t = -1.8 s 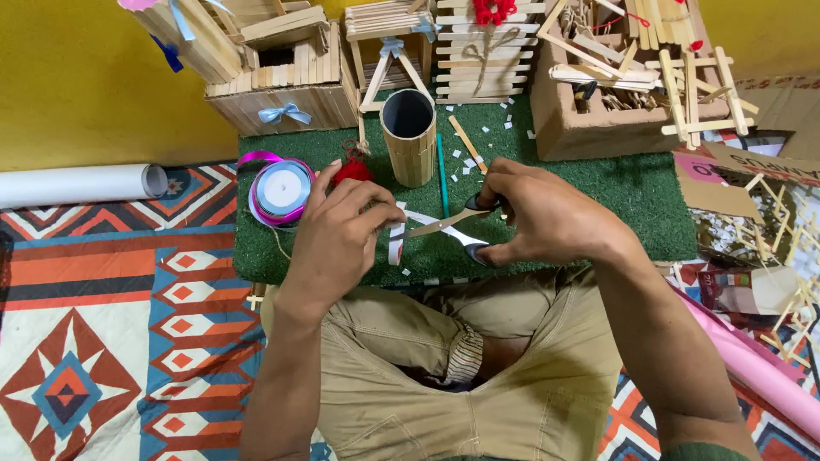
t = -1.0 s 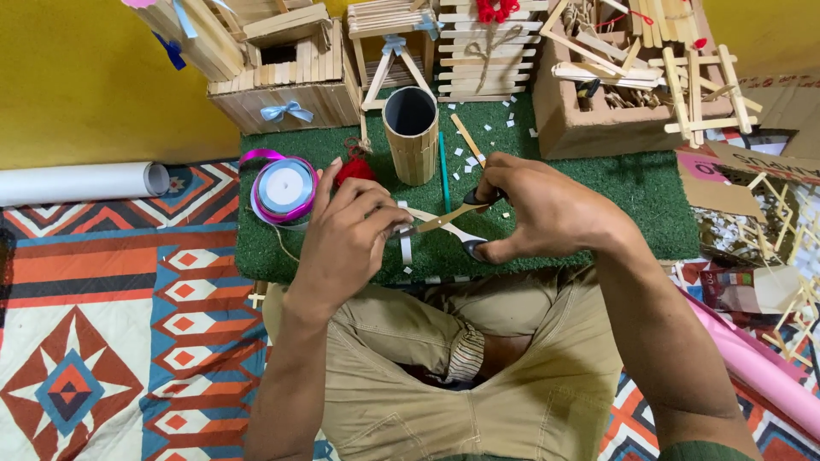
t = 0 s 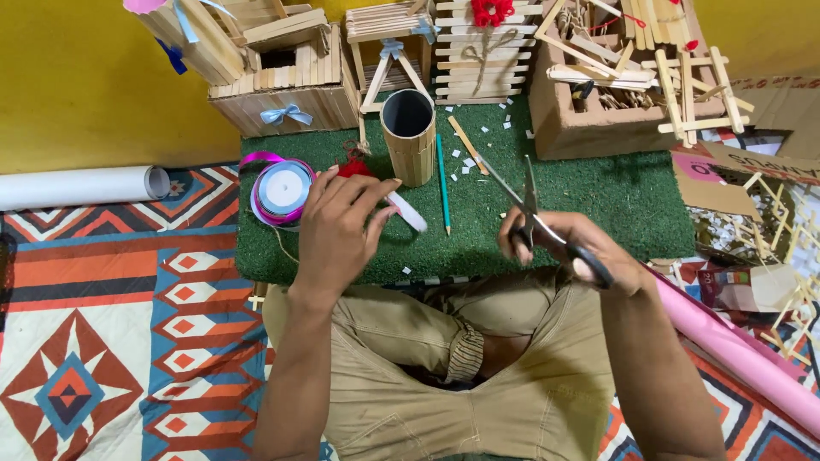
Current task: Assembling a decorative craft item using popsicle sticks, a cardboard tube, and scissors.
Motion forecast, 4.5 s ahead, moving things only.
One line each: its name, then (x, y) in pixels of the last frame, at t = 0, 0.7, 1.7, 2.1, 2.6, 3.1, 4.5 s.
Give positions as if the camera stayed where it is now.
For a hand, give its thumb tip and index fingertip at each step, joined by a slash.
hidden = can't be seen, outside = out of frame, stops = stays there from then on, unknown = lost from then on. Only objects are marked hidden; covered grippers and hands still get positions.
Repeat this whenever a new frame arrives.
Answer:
black-handled scissors: (532, 218) (531, 225) (472, 256) (470, 257) (514, 251) (515, 261) (489, 275)
white tape roll: (405, 211) (384, 197) (377, 234) stops
left hand: (394, 205)/(395, 182) (365, 171)/(357, 151) (464, 225)/(452, 189) (448, 215)/(429, 168) (444, 245)/(394, 200) (500, 277)/(482, 219) (452, 204)/(461, 216)
right hand: (587, 274)/(517, 253) (597, 256)/(523, 288) (515, 301)/(480, 297) (509, 299)/(463, 287) (563, 288)/(502, 304) (576, 298)/(466, 274) (536, 333)/(485, 312)

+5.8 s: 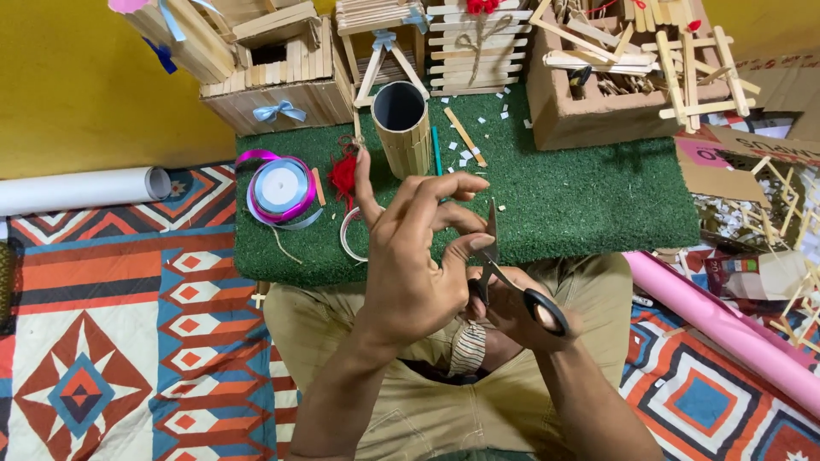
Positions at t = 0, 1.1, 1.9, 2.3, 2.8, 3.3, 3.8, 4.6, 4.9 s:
left hand: (479, 235)/(481, 193) (507, 251)/(489, 181) (493, 242)/(476, 162) (485, 228)/(470, 193) (516, 247)/(464, 181) (493, 231)/(469, 211) (490, 238)/(459, 207) stops
right hand: (548, 317)/(474, 287) (561, 314)/(479, 298) (555, 306)/(480, 278) (558, 306)/(483, 273) (560, 307)/(486, 279) stops

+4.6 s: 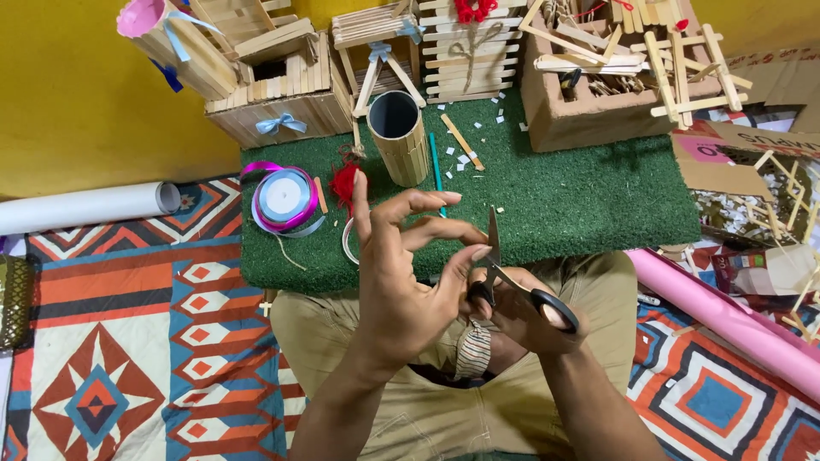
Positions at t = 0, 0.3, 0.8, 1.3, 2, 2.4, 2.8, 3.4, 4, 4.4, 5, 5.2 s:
left hand: (481, 248)/(439, 209) (475, 249)/(434, 213) (476, 253)/(435, 215) (491, 256)/(423, 202) (484, 257)/(431, 212) (493, 251)/(436, 190) (480, 243)/(437, 207) (471, 249)/(416, 217) (479, 245)/(427, 208) (472, 251)/(419, 210) (486, 258)/(445, 191) (482, 250)/(438, 200)
right hand: (552, 312)/(478, 284) (549, 316)/(480, 285) (547, 315)/(478, 283) (552, 314)/(483, 291) (553, 317)/(483, 283) (553, 320)/(477, 283) (543, 318)/(473, 288) (554, 317)/(480, 285) (554, 319)/(477, 285) (544, 320)/(480, 302) (553, 320)/(477, 287) (550, 321)/(475, 287)

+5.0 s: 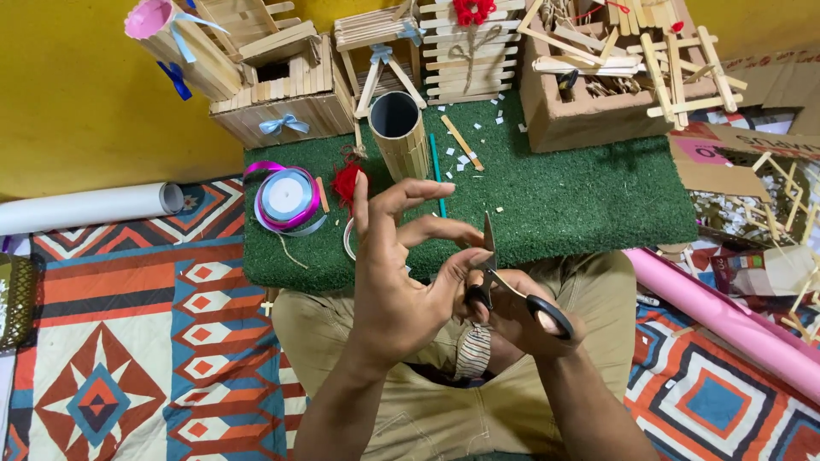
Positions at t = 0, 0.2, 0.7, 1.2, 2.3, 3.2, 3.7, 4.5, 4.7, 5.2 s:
black-handled scissors: (491, 273) (490, 273) (491, 273) (486, 279) (484, 276) (487, 272) (485, 276) (491, 244) (478, 247) (472, 283)
left hand: (482, 257)/(441, 192) (478, 250)/(434, 200) (468, 244)/(423, 204) (480, 257)/(455, 224) (477, 252)/(414, 188) (460, 234)/(402, 196) (483, 256)/(430, 192) (376, 277)/(328, 252) (377, 268)/(348, 264) (353, 262)/(349, 265)
right hand: (550, 319)/(475, 288) (547, 320)/(473, 287) (547, 320)/(476, 295) (544, 331)/(471, 295) (541, 329)/(480, 307) (541, 325)/(487, 308) (541, 330)/(477, 302) (478, 295)/(478, 285) (468, 304)/(471, 286) (459, 309)/(470, 294)

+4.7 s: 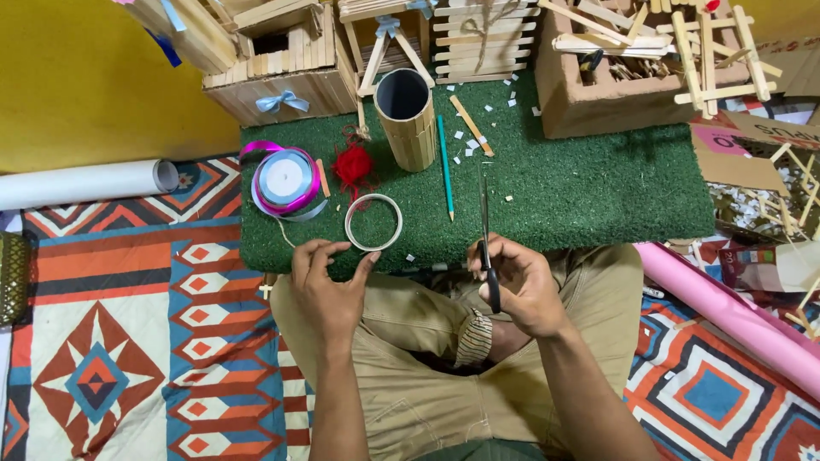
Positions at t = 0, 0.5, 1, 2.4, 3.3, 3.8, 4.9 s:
black-handled scissors: (486, 233) (479, 271) (450, 234) (444, 229) (446, 216) (463, 215) (446, 227)
white tape roll: (373, 223) (363, 223) (404, 246) (443, 241) (444, 229) (446, 228) (464, 233)
left hand: (379, 253)/(349, 249) (354, 247)/(350, 249) (378, 226)/(385, 220) (402, 215)/(406, 218) (416, 228)/(406, 172) (407, 218)/(397, 166) (405, 208)/(377, 165)
right hand: (474, 292)/(477, 273) (464, 298)/(475, 282) (489, 272)/(500, 223) (486, 250)/(485, 221) (484, 238)/(485, 199) (507, 247)/(517, 193) (491, 240)/(493, 220)

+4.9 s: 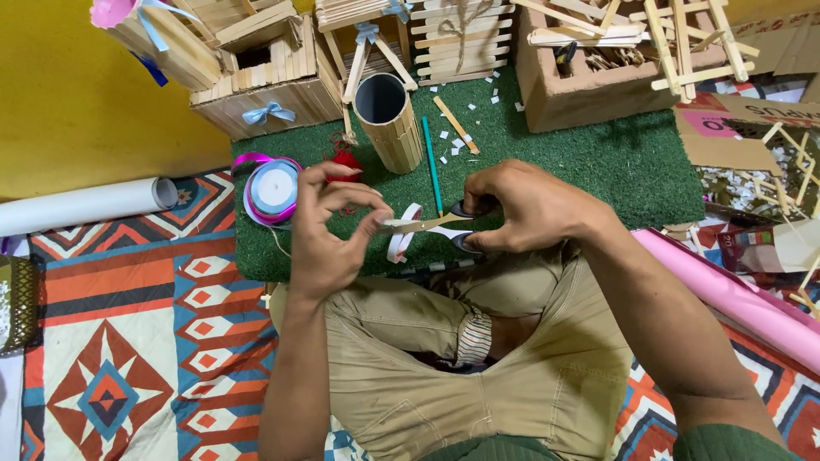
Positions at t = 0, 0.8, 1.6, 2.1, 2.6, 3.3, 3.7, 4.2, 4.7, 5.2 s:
black-handled scissors: (430, 225) (428, 216) (430, 216) (451, 217) (426, 225) (419, 227) (418, 222) (436, 196) (557, 161) (560, 169)
white tape roll: (404, 233) (406, 214) (396, 231) (383, 224) (394, 242) (394, 243) (398, 220) (377, 212) (357, 190) (357, 190)
left hand: (387, 209)/(356, 168) (398, 229)/(358, 157) (406, 231)/(367, 160) (383, 212)/(344, 158) (389, 217)/(357, 164) (368, 208)/(316, 157) (391, 235)/(325, 165) (379, 222)/(308, 172) (325, 210)/(249, 182) (401, 257)/(370, 184)
right hand: (476, 236)/(477, 216) (471, 232)/(472, 201) (470, 230)/(469, 193) (497, 242)/(501, 199) (469, 245)/(467, 206) (462, 241)/(467, 219) (460, 246)/(462, 203) (478, 224)/(483, 188) (586, 182)/(587, 162) (470, 159)/(475, 137)

